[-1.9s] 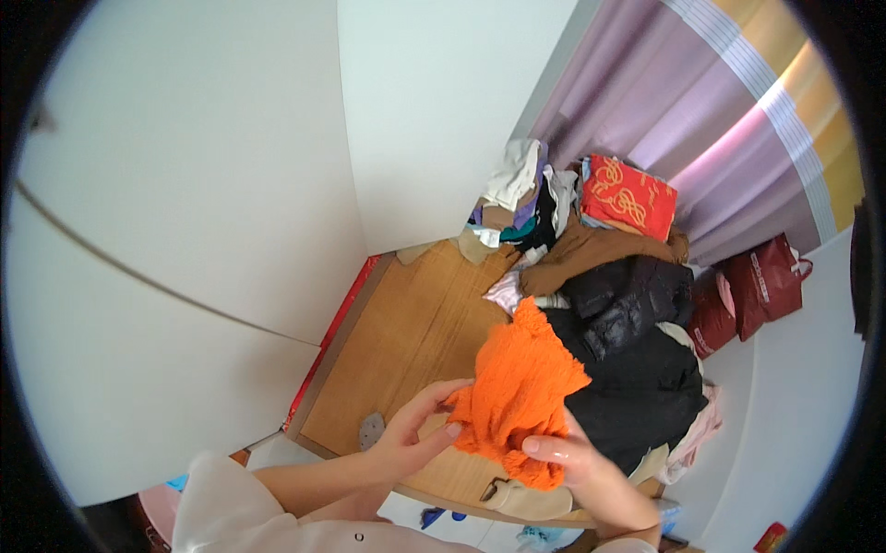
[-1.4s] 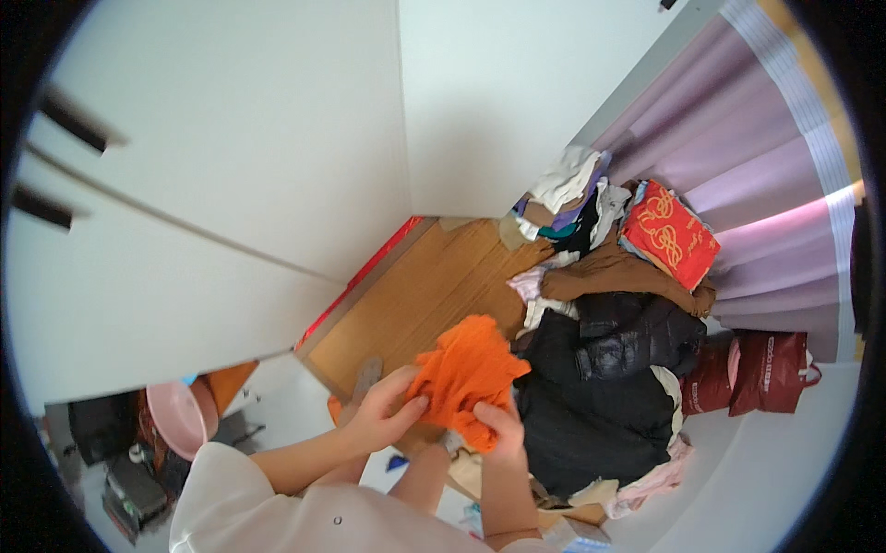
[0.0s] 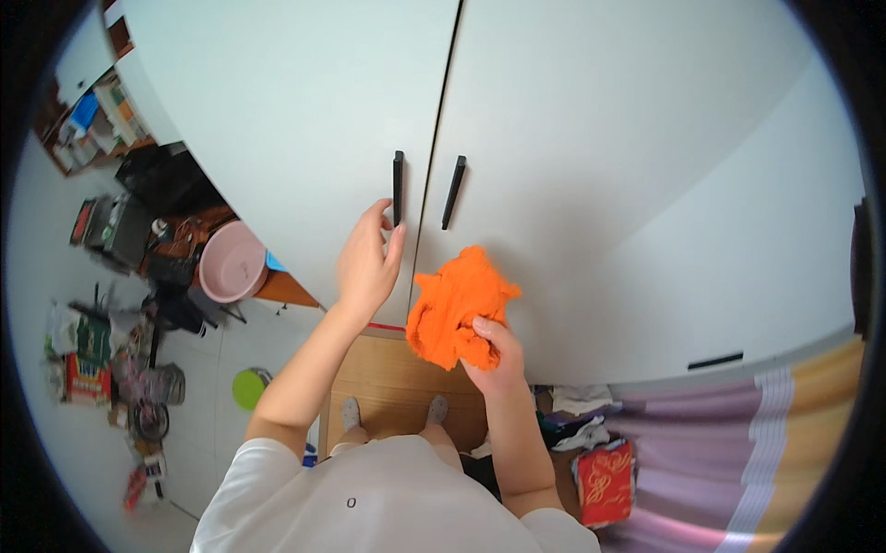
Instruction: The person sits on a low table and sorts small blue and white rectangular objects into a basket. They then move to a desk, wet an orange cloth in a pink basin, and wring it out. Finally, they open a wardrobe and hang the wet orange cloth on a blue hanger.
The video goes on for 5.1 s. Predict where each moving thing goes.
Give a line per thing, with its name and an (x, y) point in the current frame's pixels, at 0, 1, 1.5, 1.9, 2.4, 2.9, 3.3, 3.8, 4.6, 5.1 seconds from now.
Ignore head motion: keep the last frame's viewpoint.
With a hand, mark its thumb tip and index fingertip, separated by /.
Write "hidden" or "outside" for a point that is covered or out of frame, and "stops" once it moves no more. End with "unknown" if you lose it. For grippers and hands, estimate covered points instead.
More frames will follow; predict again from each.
orange cloth: (458, 307) (363, 363) (228, 421) (186, 405) (412, 255) (518, 224) (537, 361) (622, 433) (677, 454) (598, 398)
white wardrobe door: (298, 124) (257, 116) (157, 178) (146, 179) (106, 182) stops
white wardrobe door: (581, 152) (581, 152) (581, 152) (581, 152) (581, 152) (628, 74) (699, 143) (782, 296) (800, 329) (806, 88)
left hand: (402, 231)/(389, 212) (316, 337)/(305, 340) (204, 398)/(198, 381) (189, 391)/(161, 374) (392, 240)/(364, 181) (466, 163)/(449, 144) (488, 301)/(481, 264) (580, 424)/(589, 394) (640, 443)/(669, 420) (570, 385)/(577, 363)
right hand: (481, 324)/(469, 287) (362, 365)/(349, 342) (222, 415)/(211, 397) (184, 402)/(173, 373) (393, 277)/(391, 214) (511, 215)/(510, 187) (527, 372)/(548, 322) (610, 438)/(624, 409) (668, 458)/(683, 443) (600, 417)/(608, 389)

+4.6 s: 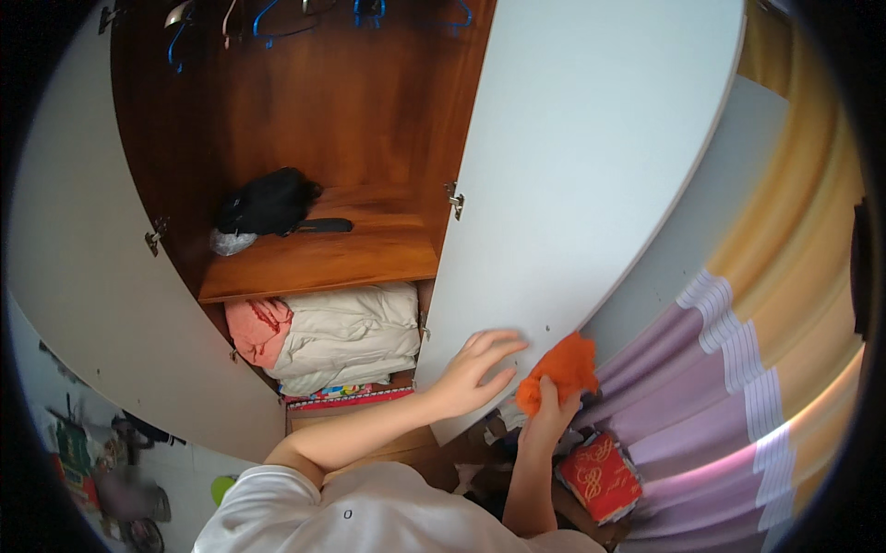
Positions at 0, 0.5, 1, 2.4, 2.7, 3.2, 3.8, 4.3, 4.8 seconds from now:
orange cloth: (559, 371) (438, 341) (349, 208) (429, 56) (395, 57) (348, 66) (334, 69) (378, 59) (385, 54)
white wardrobe door: (581, 194) (518, 61) stops
bunch of blue and beige hangers: (370, 14) (370, 14) (370, 14) outside outside outside outside outside outside
blue plastic hanger: (460, 14) (460, 14) (460, 14) (469, 12) (419, 18) (363, 17) (356, 20) (385, 11) (392, 6)
thin metal hanger: hidden hidden (310, 0) (310, 0) (310, 0) (310, 0) outside outside (287, 3)
left hand: (509, 373)/(524, 341) (408, 336)/(425, 329) (293, 192)/(309, 185) (398, 20)/outside (396, 16)/outside outside (348, 12)/outside outside outside
right hand: (548, 376)/(560, 359) (434, 348)/(434, 325) (385, 212)/(386, 194) (444, 19)/(448, 19) (403, 22)/(404, 21) (351, 23)/(352, 24) (343, 31)/(342, 24) (380, 25)/(377, 21) (387, 17)/(379, 11)

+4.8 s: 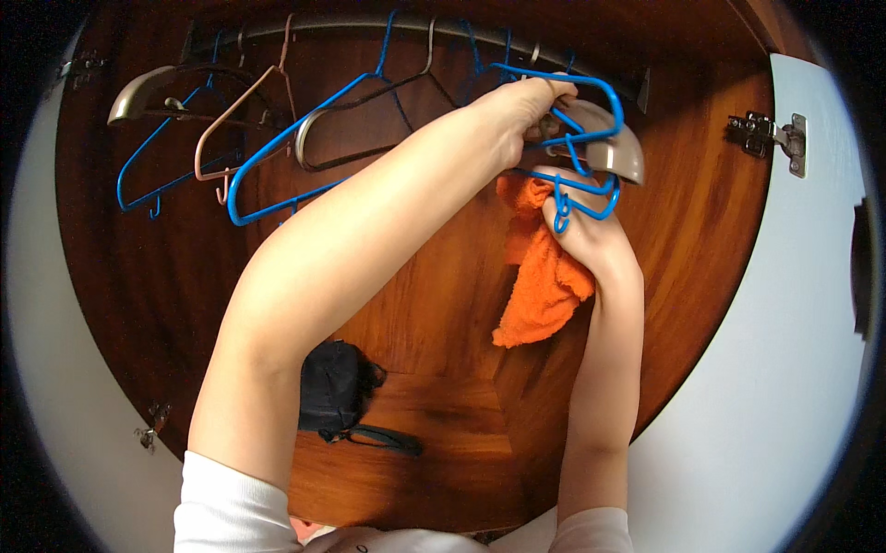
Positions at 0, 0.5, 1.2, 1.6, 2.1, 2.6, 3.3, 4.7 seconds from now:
orange cloth: (540, 270) (486, 267) (319, 230) (289, 237) (391, 272) (277, 255) (350, 285) (402, 348)
bunch of blue and beige hangers: (574, 118) (395, 114) (240, 125) (230, 125) (205, 126) stops
blue plastic hanger: (574, 180) (498, 142) (305, 111) (305, 111) (398, 146) (262, 137) (283, 130) (240, 119)
blue plastic hanger: (318, 145) (257, 146) (146, 162) (144, 164) hidden hidden hidden hidden
thin metal hanger: (367, 122) (289, 108) (197, 125) (166, 135) (166, 135) hidden hidden hidden
pink plastic hanger: (242, 124) (242, 124) (152, 158) (153, 164) (153, 164) hidden hidden hidden
left hand: (576, 84)/(569, 106) (426, 60)/(441, 76) (252, 71)/(269, 78) (200, 134)/(227, 122) (392, 116)/(387, 105) (243, 105)/(269, 84) (212, 199)/(212, 139) (335, 329)/(349, 327)
right hand: (550, 194)/(536, 176) (478, 180)/(462, 169) (298, 148)/(298, 149) (314, 160)/(304, 118) (384, 184)/(375, 172) (273, 175)/(271, 157) (348, 205)/(343, 200) (479, 334)/(483, 317)

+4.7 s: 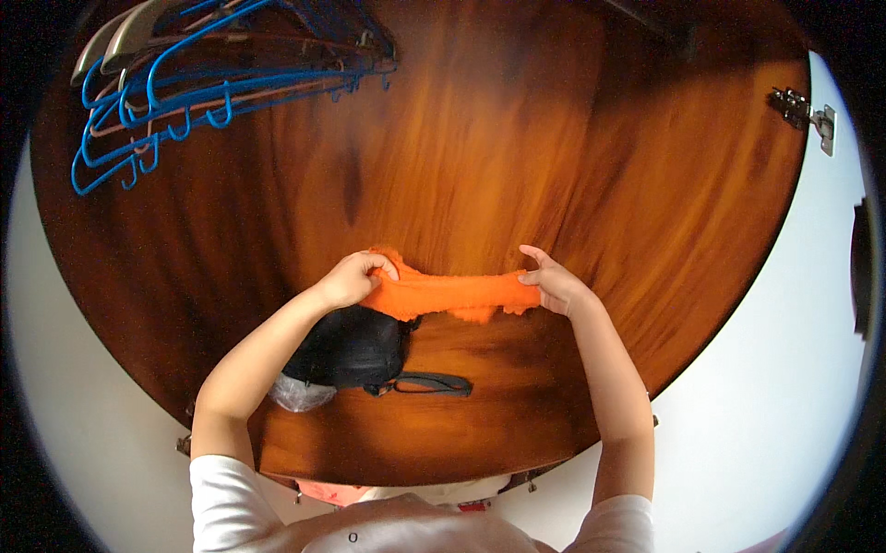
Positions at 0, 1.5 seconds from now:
orange cloth: (450, 292) (463, 90)
left hand: (377, 279)/(393, 276) (458, 105)/(458, 68)
right hand: (524, 272)/(523, 254) (469, 111)/(484, 81)

